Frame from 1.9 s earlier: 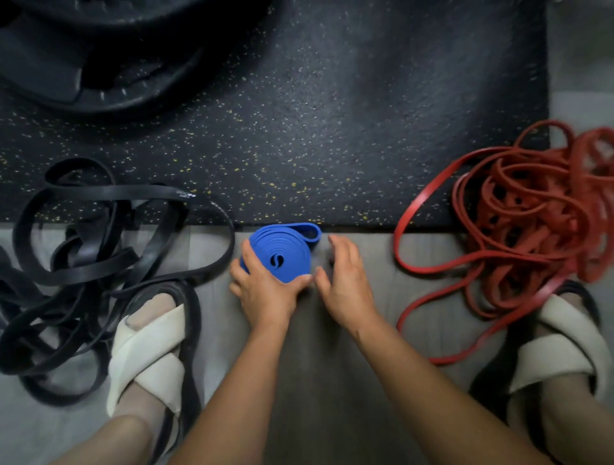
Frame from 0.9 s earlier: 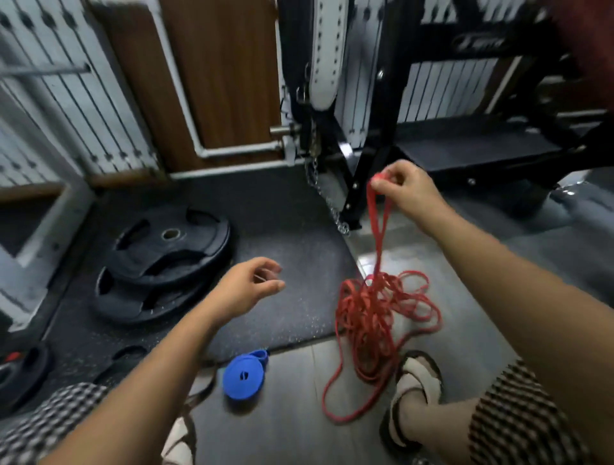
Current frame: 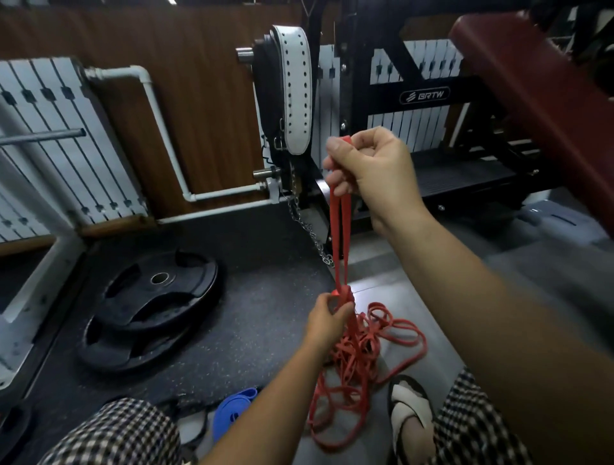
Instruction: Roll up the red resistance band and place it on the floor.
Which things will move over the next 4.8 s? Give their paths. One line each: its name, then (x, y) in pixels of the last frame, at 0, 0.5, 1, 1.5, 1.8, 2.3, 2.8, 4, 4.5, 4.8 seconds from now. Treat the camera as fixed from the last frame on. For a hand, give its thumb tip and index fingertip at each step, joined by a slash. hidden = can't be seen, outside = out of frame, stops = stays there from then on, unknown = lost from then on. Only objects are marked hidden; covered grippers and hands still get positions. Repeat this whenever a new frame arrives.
red resistance band: (341, 249) (343, 247) (363, 257) (369, 249) (379, 249) (380, 235) (287, 256) (258, 288) (263, 277) (262, 271)
left hand: (351, 299)/(342, 298) (338, 287)/(338, 292) (375, 246)/(375, 238) (357, 245)/(362, 225) (346, 248)/(353, 242) (368, 238)/(363, 203) (283, 262)/(279, 250) (267, 292)/(267, 285) (274, 277)/(274, 273) (270, 269)/(268, 266)
right hand: (333, 139)/(343, 141) (374, 158)/(383, 160) (375, 234)/(363, 220) (370, 243)/(373, 240) (380, 245)/(385, 243) (377, 235)/(380, 232) (283, 265)/(276, 249) (264, 288)/(261, 279) (269, 270)/(270, 256) (267, 270)/(264, 261)

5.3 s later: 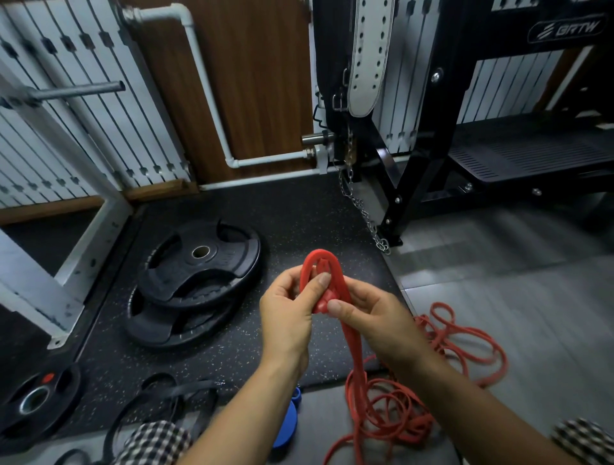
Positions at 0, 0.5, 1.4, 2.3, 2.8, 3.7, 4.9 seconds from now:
red resistance band: (323, 278) (329, 314) (343, 276) (336, 265) (351, 284) (337, 296) (344, 309)
left hand: (329, 276)/(326, 269) (334, 298)/(329, 273) (329, 275)/(329, 261) (328, 271)/(321, 242) (332, 286)/(319, 247) (338, 294)/(339, 273) (345, 297)/(342, 272)
right hand: (325, 305)/(317, 273) (339, 323)/(323, 297) (354, 280)/(343, 260) (353, 284)/(348, 269) (362, 283)/(355, 274) (356, 288)/(347, 278) (357, 308)/(349, 296)

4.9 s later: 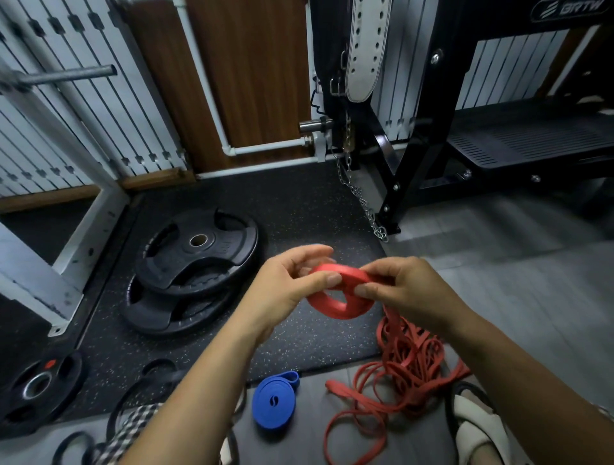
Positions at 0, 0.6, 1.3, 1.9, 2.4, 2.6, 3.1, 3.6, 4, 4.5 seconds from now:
red resistance band: (340, 291) (334, 277) (327, 271) (333, 263) (333, 292) (330, 286) (339, 303) (334, 265) stops
left hand: (340, 280)/(338, 255) (324, 262)/(329, 253) (341, 274)/(332, 246) (324, 254)/(324, 238) (338, 277)/(334, 267) (325, 267)/(327, 258) (348, 302)/(346, 294) (336, 265)/(336, 249) (327, 256)/(332, 245) (331, 259)/(325, 244)
right hand: (352, 291)/(345, 279) (355, 277)/(346, 266) (353, 279)/(343, 261) (351, 270)/(345, 257) (349, 296)/(342, 283) (347, 294)/(338, 280) (351, 300)/(345, 284) (376, 258)/(359, 245) (368, 256)/(350, 248) (354, 272)/(347, 266)

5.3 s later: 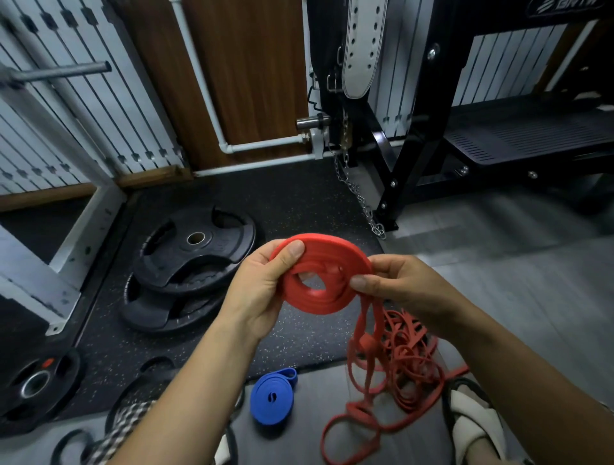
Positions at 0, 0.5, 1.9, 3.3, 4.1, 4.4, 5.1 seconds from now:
red resistance band: (321, 274) (328, 311) (280, 277) (305, 348) (318, 333) (323, 322) (299, 332)
tangled red resistance bands: (406, 357) (406, 357) (406, 357) (477, 343) (443, 344) (416, 372) (416, 372)
left hand: (303, 246)/(311, 244) (342, 313)/(341, 288) (290, 290)/(291, 268) (326, 344)/(315, 337) (339, 327)/(330, 323) (345, 317)/(337, 310) (323, 334)/(312, 324)
right hand: (350, 284)/(338, 279) (345, 314)/(341, 311) (289, 325)/(309, 283) (530, 192)/(519, 204) (484, 251)/(486, 252) (410, 278)/(406, 254) (347, 300)/(345, 298)

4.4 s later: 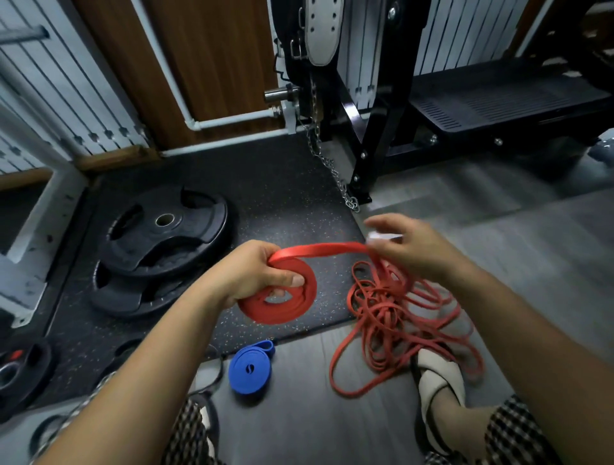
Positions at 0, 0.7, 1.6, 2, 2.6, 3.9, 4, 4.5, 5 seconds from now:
red resistance band: (280, 290) (254, 300) (257, 300) (263, 301) (262, 290) (267, 283) (270, 279) (281, 273) (284, 300)
left hand: (301, 283)/(294, 277) (278, 300)/(267, 291) (274, 304)/(255, 289) (281, 308)/(259, 290) (280, 295)/(263, 278) (284, 274)/(280, 261) (284, 268)/(282, 256) (277, 247)/(286, 242) (283, 247)/(289, 260)
right hand: (364, 242)/(362, 219) (300, 265)/(298, 263) (279, 283)/(281, 275) (284, 283)/(277, 280) (286, 283)/(288, 275) (292, 263)/(292, 257) (294, 258)/(285, 252) (294, 245)/(285, 250) (287, 265)/(288, 276)

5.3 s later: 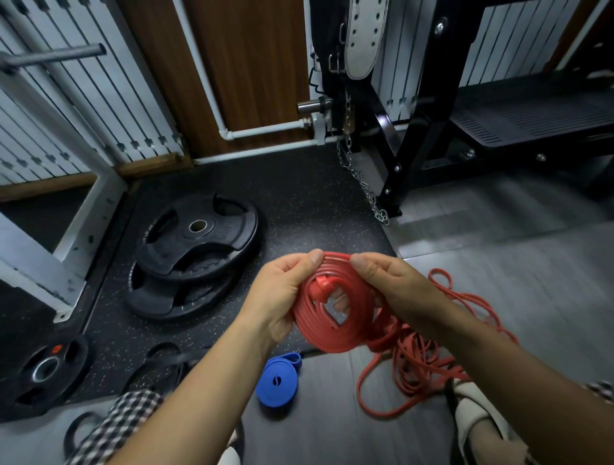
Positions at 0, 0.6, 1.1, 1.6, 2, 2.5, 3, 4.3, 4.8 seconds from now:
red resistance band: (333, 303) (334, 311) (330, 320) (313, 305) (299, 305) (307, 320) (306, 319) (316, 297) (317, 309)
left hand: (325, 252)/(333, 264) (332, 258)/(330, 274) (341, 267)/(336, 278) (321, 252)/(318, 263) (305, 250)/(302, 265) (325, 271)/(320, 277) (323, 273)/(320, 277) (301, 250)/(309, 263) (322, 285)/(324, 265)
right hand: (345, 261)/(332, 274) (339, 273)/(328, 277) (350, 270)/(352, 275) (378, 265)/(381, 258) (388, 245)/(379, 269) (341, 283)/(335, 267) (345, 296)/(343, 294) (331, 292)/(319, 274) (346, 274)/(334, 278)

